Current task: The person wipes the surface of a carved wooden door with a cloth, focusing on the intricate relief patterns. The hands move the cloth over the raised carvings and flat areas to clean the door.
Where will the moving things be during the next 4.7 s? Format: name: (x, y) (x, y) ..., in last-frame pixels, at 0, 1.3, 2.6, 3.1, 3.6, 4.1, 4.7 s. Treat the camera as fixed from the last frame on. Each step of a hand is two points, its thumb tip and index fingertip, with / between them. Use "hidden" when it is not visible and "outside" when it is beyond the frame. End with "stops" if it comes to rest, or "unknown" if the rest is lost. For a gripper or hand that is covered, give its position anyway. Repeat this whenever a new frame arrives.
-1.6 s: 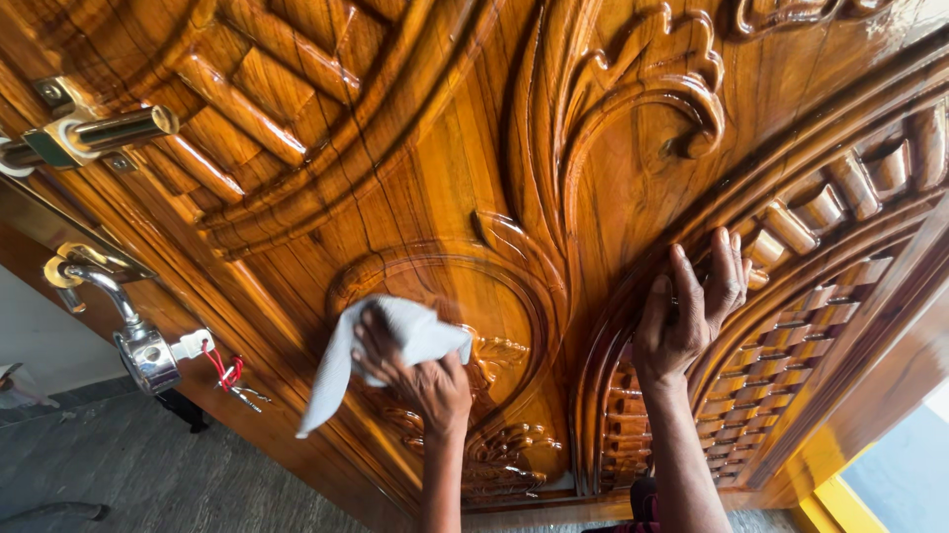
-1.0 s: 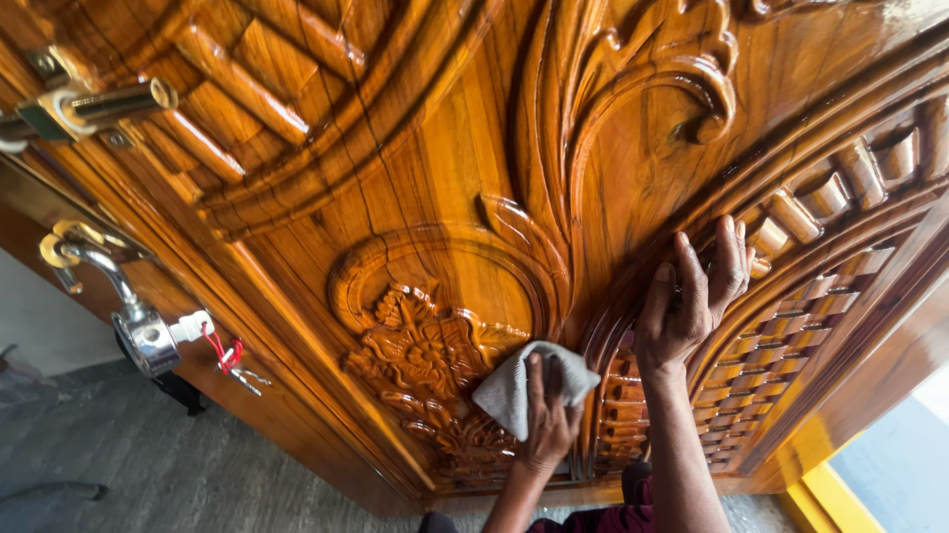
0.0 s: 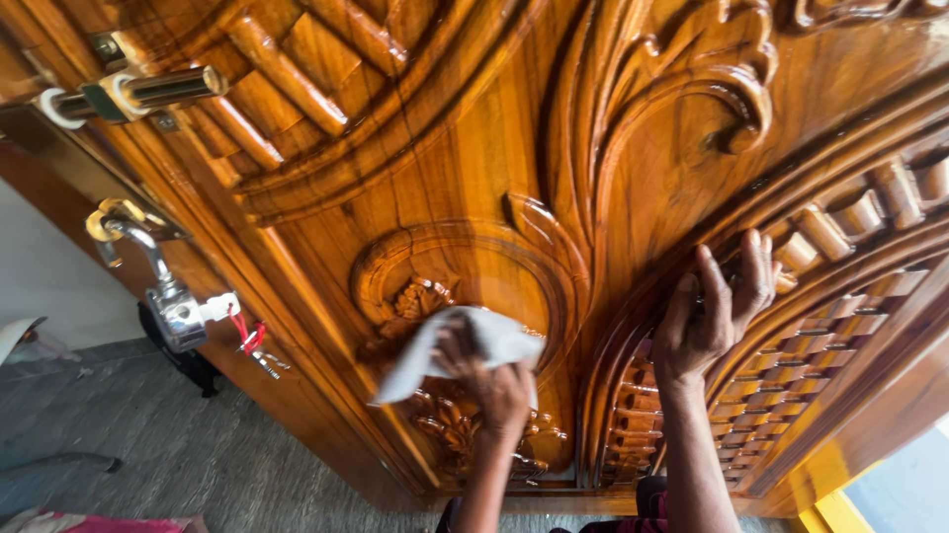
light grey cloth: (460, 343) (435, 294) (558, 287) (487, 261) (364, 270) (400, 258) (578, 312)
left hand: (523, 350)/(475, 324) (492, 307)/(453, 270) (617, 310)/(586, 274) (563, 271)/(514, 240) (414, 272)/(342, 248) (468, 263)/(408, 228) (630, 343)/(630, 300)

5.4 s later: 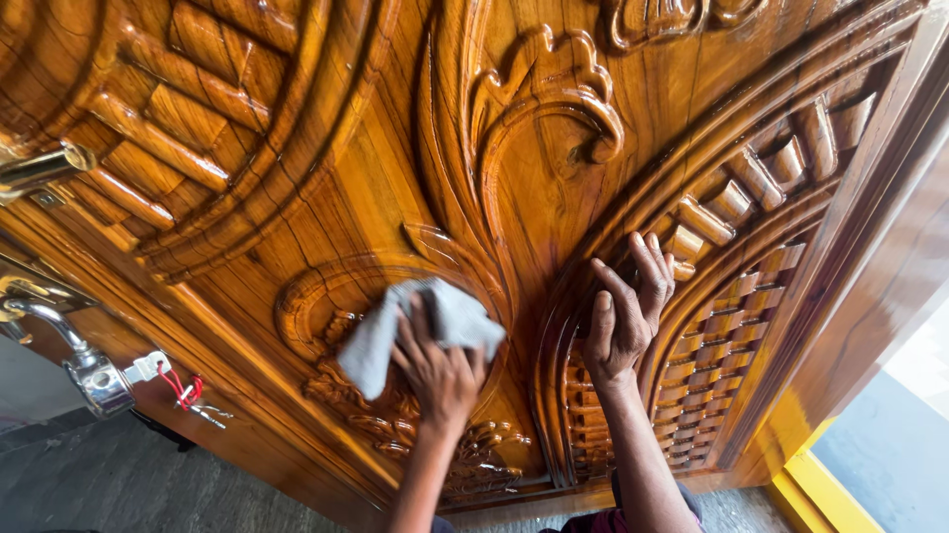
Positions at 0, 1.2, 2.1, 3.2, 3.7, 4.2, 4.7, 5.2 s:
light grey cloth: (420, 326) (446, 378) (486, 314) (439, 296) (467, 339) (363, 357) (472, 391) (470, 360)
left hand: (479, 337)/(450, 323) (487, 387)/(460, 353) (537, 324)/(521, 298) (489, 316)/(460, 275) (522, 348)/(490, 314) (410, 346)/(357, 335) (515, 406)/(500, 376) (515, 373)/(497, 353)

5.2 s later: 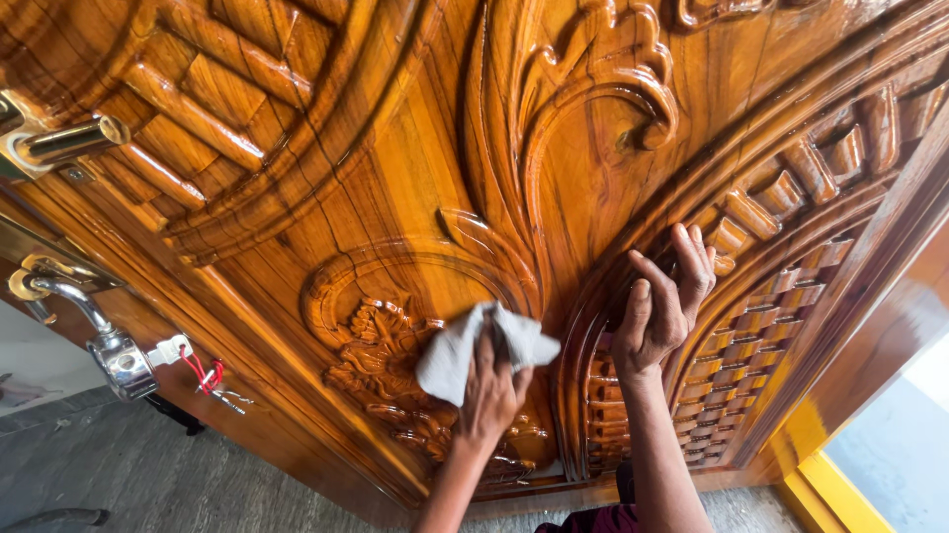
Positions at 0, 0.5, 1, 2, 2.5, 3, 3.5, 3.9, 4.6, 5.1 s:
light grey cloth: (483, 346) (466, 323) (434, 331) (465, 313) (386, 324) (400, 294) (480, 265) (350, 272) (385, 244) (384, 235)
left hand: (529, 362)/(510, 341) (519, 333)/(475, 297) (472, 359)/(462, 324) (426, 369)/(417, 322) (317, 380)/(294, 339) (326, 379)/(300, 332) (348, 375)/(307, 331) (348, 380)/(304, 336) (345, 378)/(296, 335) (326, 383)/(272, 342)
right hand: (642, 279)/(633, 253) (589, 321)/(575, 306) (469, 336)/(462, 308) (430, 359)/(439, 311) (362, 379)/(346, 330) (379, 335)/(373, 285) (436, 296)/(472, 244) (338, 311)/(303, 263) (352, 285)/(354, 224) (360, 270)/(339, 224)

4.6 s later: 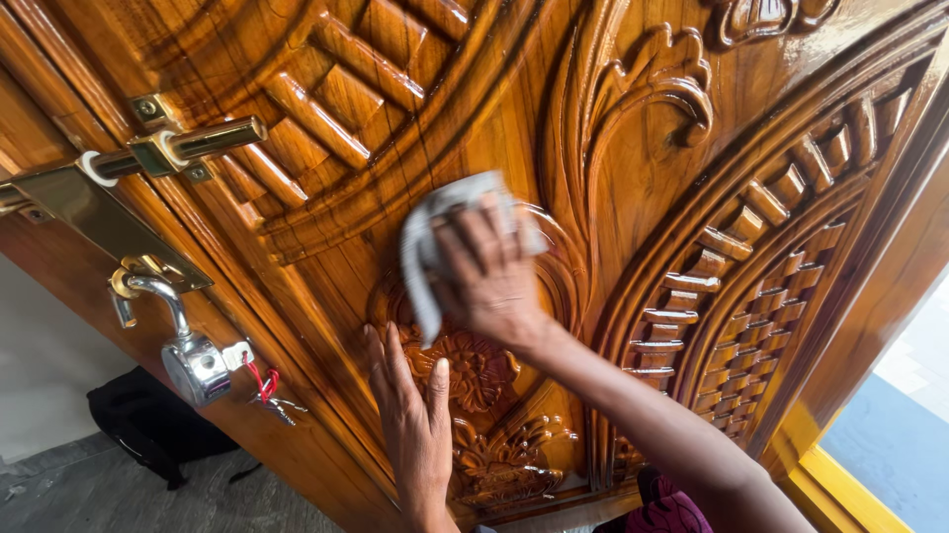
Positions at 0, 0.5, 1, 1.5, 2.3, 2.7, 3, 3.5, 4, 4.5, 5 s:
light grey cloth: (463, 240) (468, 229) (588, 335) (572, 301) (542, 383) (568, 381) (580, 303) (612, 323) (610, 327) (556, 283) (564, 228)
left hand: (440, 361)/(385, 328) (422, 366)/(362, 336) (452, 359)/(398, 327) (450, 357)/(398, 325) (453, 357)/(403, 321) (455, 358)/(403, 320) (457, 357)/(404, 321) (460, 360)/(407, 321) (460, 361)/(408, 322) (459, 364)/(402, 325) (455, 365)/(401, 327)
right hand: (429, 281)/(440, 221) (441, 265)/(435, 218) (559, 357)/(584, 315) (538, 336)/(560, 288) (530, 417)/(531, 376) (560, 403)/(573, 359) (558, 333)/(590, 284) (580, 353)/(620, 302) (576, 350)/(610, 299) (530, 322)/(561, 269) (526, 265)/(564, 201)

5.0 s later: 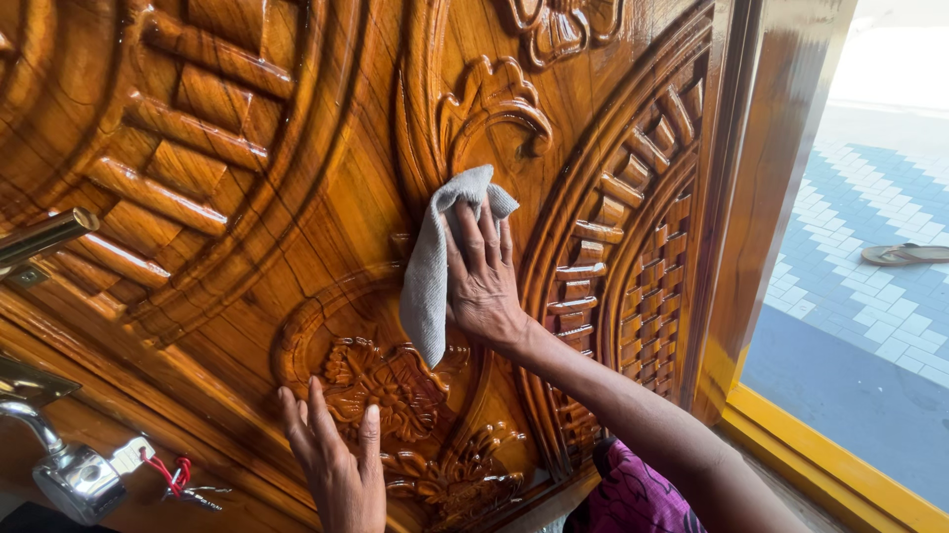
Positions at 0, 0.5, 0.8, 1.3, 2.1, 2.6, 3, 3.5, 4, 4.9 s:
light grey cloth: (451, 249) (390, 255) (382, 346) (323, 348) (332, 391) (425, 346) (348, 363) (376, 363) (452, 352) (484, 369)
left hand: (373, 407)/(311, 383) (372, 408)/(310, 383) (371, 411)/(310, 384) (343, 424)/(286, 400) (326, 433)/(294, 405) (316, 435)/(289, 409) (362, 405)/(329, 380) (399, 355)/(337, 359) (495, 339)/(461, 322) (515, 368)/(496, 346)
right hand: (425, 291)/(444, 224) (388, 300)/(374, 243) (401, 385)/(375, 336) (341, 401)/(308, 346) (351, 439)/(310, 397) (444, 370)/(403, 331) (371, 416)/(339, 370) (507, 301)/(489, 297) (531, 268)/(532, 236) (536, 264)/(532, 238)

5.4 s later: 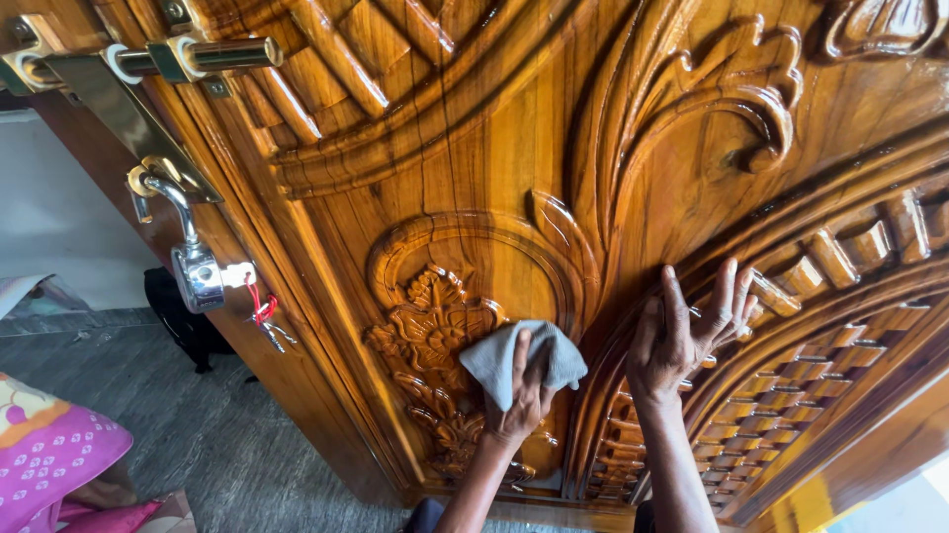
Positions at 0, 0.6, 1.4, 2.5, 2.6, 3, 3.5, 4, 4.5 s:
light grey cloth: (522, 357) (418, 328) (460, 349) (443, 315) (427, 306) (490, 287) (514, 380) (488, 377) (397, 362)
left hand: (554, 379)/(547, 347) (459, 337)/(397, 317) (506, 355)/(466, 327) (492, 327)/(454, 294) (478, 315)/(423, 281) (548, 312)/(519, 270) (540, 399)/(533, 371) (524, 396)/(522, 367) (440, 364)/(392, 344)

